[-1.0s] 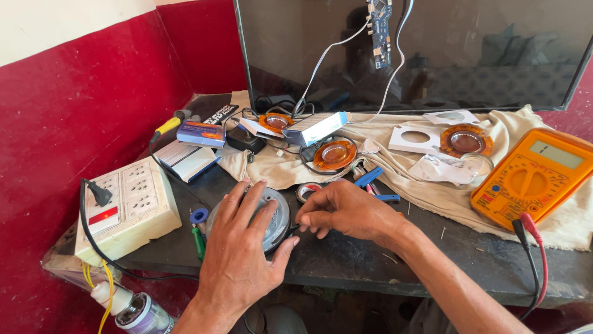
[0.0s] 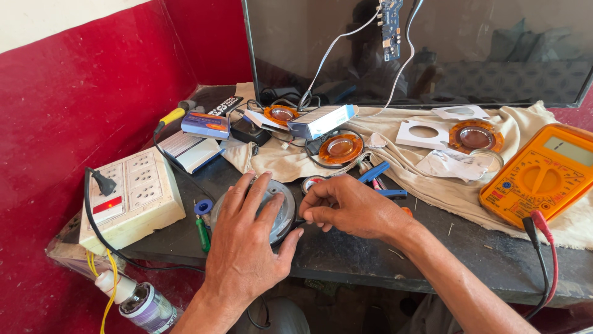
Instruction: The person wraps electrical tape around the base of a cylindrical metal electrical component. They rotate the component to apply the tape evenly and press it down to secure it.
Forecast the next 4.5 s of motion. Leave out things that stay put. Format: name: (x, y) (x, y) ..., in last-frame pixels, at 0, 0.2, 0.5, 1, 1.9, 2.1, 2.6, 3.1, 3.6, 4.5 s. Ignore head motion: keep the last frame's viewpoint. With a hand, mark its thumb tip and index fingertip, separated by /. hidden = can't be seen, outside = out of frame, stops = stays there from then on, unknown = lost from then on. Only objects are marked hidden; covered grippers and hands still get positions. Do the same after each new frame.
round grey metal speaker driver: (254, 212) (254, 212) (253, 212) (254, 213) (254, 213) (254, 214) (251, 212) (259, 213) (255, 224) (263, 218)
left hand: (297, 237)/(279, 197) (298, 237)/(279, 198) (297, 235)/(279, 198) (293, 236)/(279, 198) (293, 236)/(280, 198) (294, 236)/(280, 199) (289, 219)/(278, 201) (273, 209)/(259, 163) (246, 229)/(210, 187) (246, 254)/(220, 225)
right hand: (308, 216)/(306, 218) (306, 217)/(306, 219) (306, 218)/(309, 218) (314, 217)/(313, 208) (306, 207)/(303, 201) (305, 199)/(307, 192) (303, 253)/(300, 212) (291, 289)/(295, 226) (267, 261)/(304, 203) (274, 256)/(303, 187)

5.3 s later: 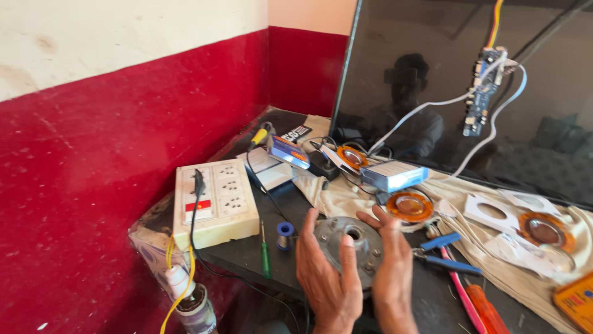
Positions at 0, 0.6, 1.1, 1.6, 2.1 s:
round grey metal speaker driver: (345, 250) (356, 243) (355, 248) (355, 251) (363, 243)
left hand: (348, 238)/(312, 212) (368, 244)/(332, 213) (368, 248)/(327, 216) (368, 286)/(321, 234) (371, 292)/(344, 208)
right hand: (398, 221)/(375, 209) (388, 225)/(377, 214) (382, 240)/(383, 225) (387, 252)/(394, 234) (358, 274)/(384, 219)

